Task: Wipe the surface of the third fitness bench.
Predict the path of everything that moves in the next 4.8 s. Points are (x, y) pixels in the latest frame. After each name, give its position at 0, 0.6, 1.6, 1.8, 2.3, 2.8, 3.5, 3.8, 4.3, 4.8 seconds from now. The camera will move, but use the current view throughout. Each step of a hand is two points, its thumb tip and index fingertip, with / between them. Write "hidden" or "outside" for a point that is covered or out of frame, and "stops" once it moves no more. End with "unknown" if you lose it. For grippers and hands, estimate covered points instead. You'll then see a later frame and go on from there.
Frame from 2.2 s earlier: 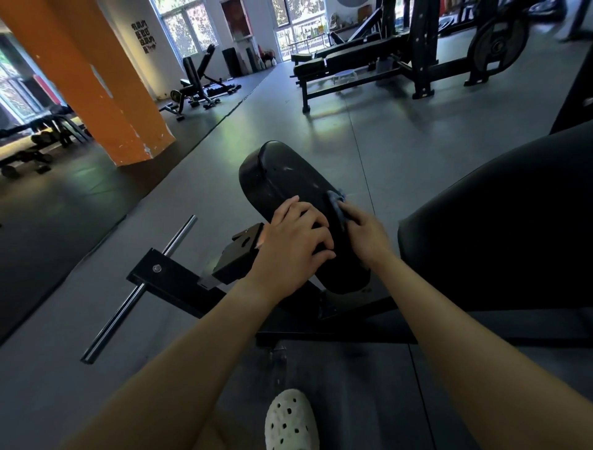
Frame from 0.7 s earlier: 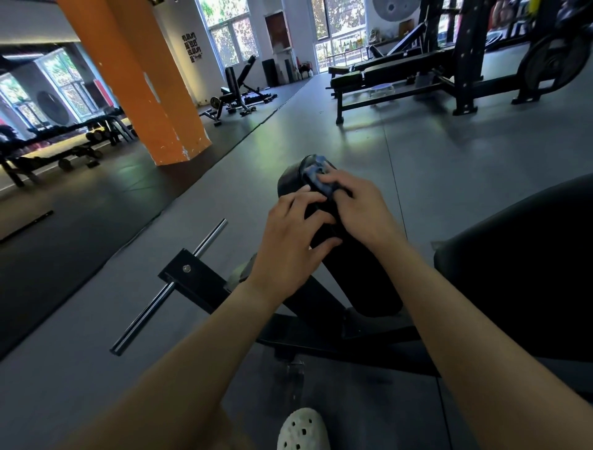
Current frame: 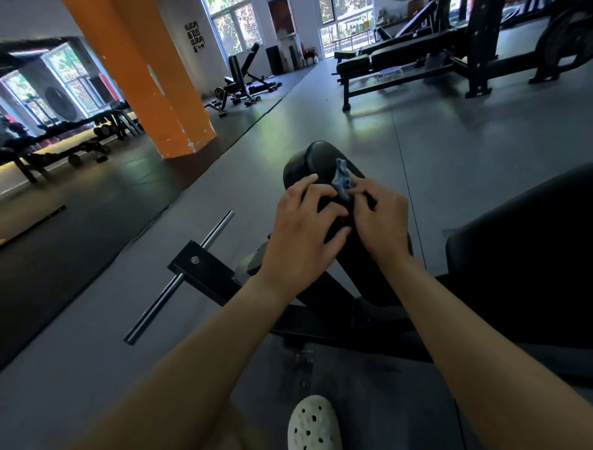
small blue cleaning cloth: (343, 180) (370, 187) (354, 197) (327, 179) (378, 230) (409, 239) (370, 226) (390, 244) (391, 243) (359, 221)
left hand: (345, 227)/(340, 214) (358, 232)/(354, 227) (321, 225)/(322, 197) (319, 224)/(320, 189) (354, 255)/(358, 237) (368, 262)/(360, 238) (356, 255)/(360, 225) (330, 235)/(334, 208) (322, 223)/(331, 204) (315, 228)/(331, 203)
right hand: (361, 192)/(350, 196) (384, 202)/(370, 185) (362, 209)/(351, 187) (337, 207)/(330, 171) (382, 251)/(375, 228) (415, 245)/(409, 233) (368, 251)/(366, 221) (394, 258)/(392, 238) (403, 266)/(398, 242) (361, 248)/(363, 218)

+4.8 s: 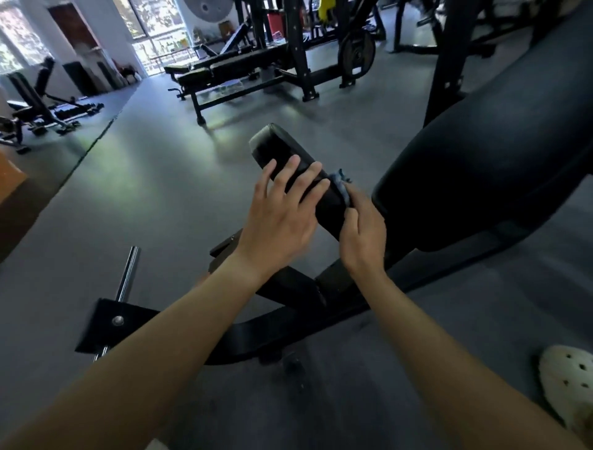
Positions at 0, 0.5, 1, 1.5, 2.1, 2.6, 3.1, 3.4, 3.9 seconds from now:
small blue cleaning cloth: (342, 186) (346, 185) (341, 188) (319, 173) (297, 150) (277, 144) (279, 154) (257, 115) (258, 119)
left hand: (311, 202)/(318, 175) (283, 179)/(290, 144) (276, 176)/(290, 141) (255, 148)/(275, 132) (253, 133)/(275, 124) (252, 138)/(275, 119) (244, 143)/(271, 120) (247, 131)/(271, 121) (269, 135)/(288, 131)
right hand: (354, 208)/(343, 182) (335, 212)/(353, 178) (321, 216)/(341, 179) (317, 189)/(331, 163) (293, 173)/(308, 145) (271, 171)/(284, 138) (270, 184)/(291, 145) (251, 144)/(262, 113) (251, 137)/(264, 117)

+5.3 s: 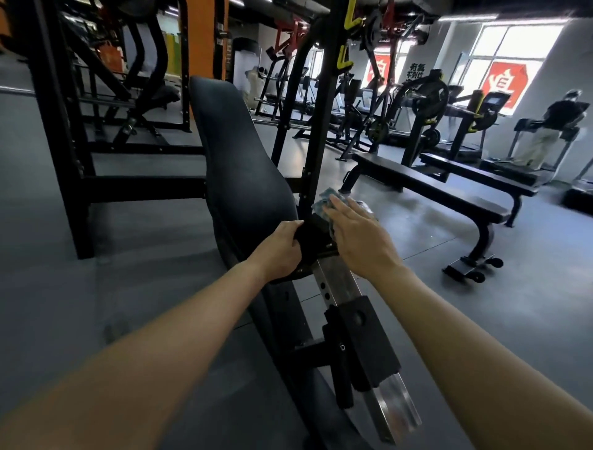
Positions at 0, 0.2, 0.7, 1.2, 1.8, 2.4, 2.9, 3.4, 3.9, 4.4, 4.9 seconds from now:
small blue cleaning cloth: (329, 203) (326, 202) (278, 238) (289, 231) (265, 247) (278, 232) (276, 233) (265, 208) (278, 227) (270, 215) (257, 221)
left hand: (296, 241)/(306, 221) (284, 237)/(299, 227) (269, 248)/(282, 249) (261, 258)/(284, 254) (254, 256)/(271, 257) (256, 253)/(279, 250) (254, 246)/(271, 251) (238, 217)/(244, 220) (226, 226)/(241, 217) stops
right hand: (339, 224)/(327, 202) (331, 220)/(325, 201) (280, 251)/(279, 238) (297, 247)/(292, 233) (264, 262)/(268, 256) (275, 249)/(280, 242) (274, 251)/(277, 242) (269, 207)/(270, 205) (271, 231)/(283, 227) (266, 221)/(275, 212) (251, 231)/(261, 219)

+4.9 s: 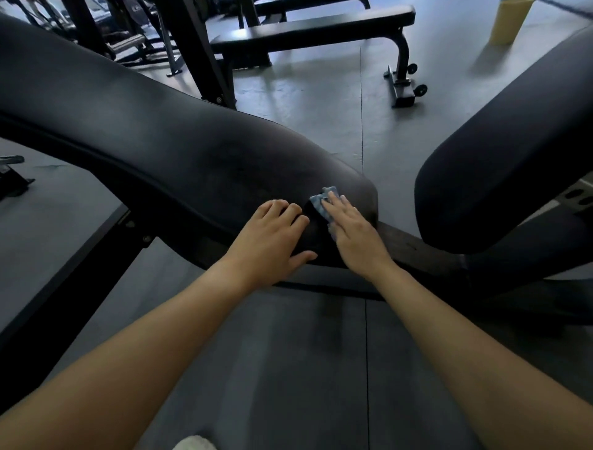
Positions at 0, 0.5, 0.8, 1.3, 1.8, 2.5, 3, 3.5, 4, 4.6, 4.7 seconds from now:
small blue cleaning cloth: (324, 202) (324, 218) (360, 230) (343, 236) (315, 236) (309, 230) (339, 232) (375, 218) (373, 218) (316, 227) (313, 228)
left hand: (315, 253)/(303, 221) (313, 252)/(306, 218) (313, 253)/(304, 219) (314, 251)/(305, 217) (307, 252)/(304, 219) (257, 234)/(264, 213) (272, 249)/(279, 226) (300, 253)/(299, 224) stops
right hand: (334, 221)/(325, 196) (328, 239)/(325, 211) (366, 251)/(361, 226) (354, 270)/(351, 231) (325, 267)/(315, 232) (313, 253)/(314, 222) (349, 255)/(347, 225) (380, 222)/(373, 225) (378, 224)/(377, 222) (321, 260)/(323, 225) (320, 260)/(316, 223)

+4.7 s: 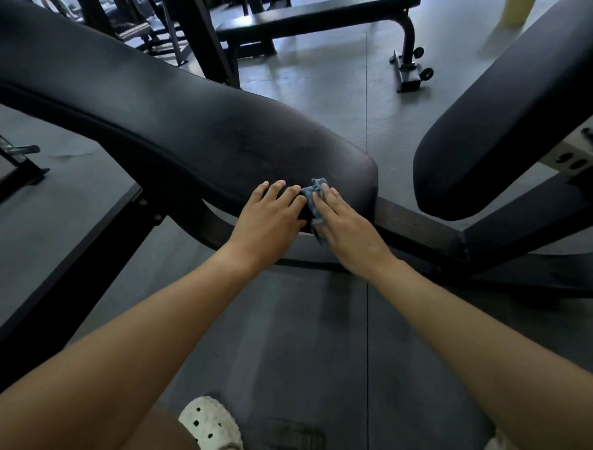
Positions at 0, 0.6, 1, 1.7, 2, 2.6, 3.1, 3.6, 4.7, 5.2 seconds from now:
small blue cleaning cloth: (315, 198) (279, 196) (319, 210) (323, 208) (339, 210) (332, 182) (277, 179) (263, 171) (341, 185) (302, 198)
left hand: (301, 218)/(300, 195) (260, 210)/(252, 186) (256, 213)/(250, 186) (281, 224)/(276, 197) (285, 226)/(281, 199) (277, 211)/(264, 189) (264, 208)/(256, 188) (260, 211)/(256, 189) (286, 223)/(289, 205) (212, 212)/(211, 179)
right hand: (322, 229)/(318, 193) (291, 223)/(282, 185) (328, 241)/(325, 210) (338, 238)/(331, 204) (355, 242)/(347, 210) (327, 195)/(341, 173) (297, 194)/(277, 171) (279, 189)/(260, 165) (343, 204)/(338, 182) (302, 223)/(306, 192)

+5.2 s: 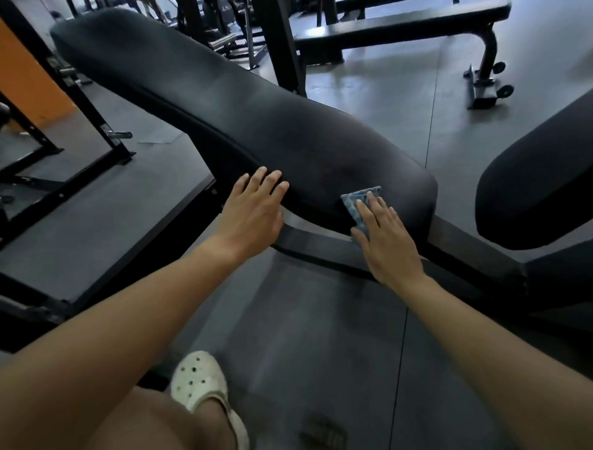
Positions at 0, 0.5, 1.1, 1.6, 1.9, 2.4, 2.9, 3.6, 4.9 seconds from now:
small blue cleaning cloth: (359, 206) (276, 166) (322, 195) (280, 173) (320, 191) (326, 198) (261, 142) (269, 130) (227, 139)
left hand: (279, 208)/(282, 180) (264, 182)/(267, 163) (240, 185)/(255, 157) (250, 184)/(257, 156) (252, 192)/(255, 156) (260, 195)/(257, 158) (231, 174)/(239, 142) (228, 166)/(228, 134) (218, 173)/(215, 132)
right hand: (356, 230)/(364, 201) (269, 190)/(282, 161) (316, 210)/(333, 188) (283, 192)/(294, 165) (318, 208)/(331, 187) (321, 216)/(338, 194) (258, 156)/(265, 139) (271, 136)/(271, 118) (228, 155)/(235, 125)

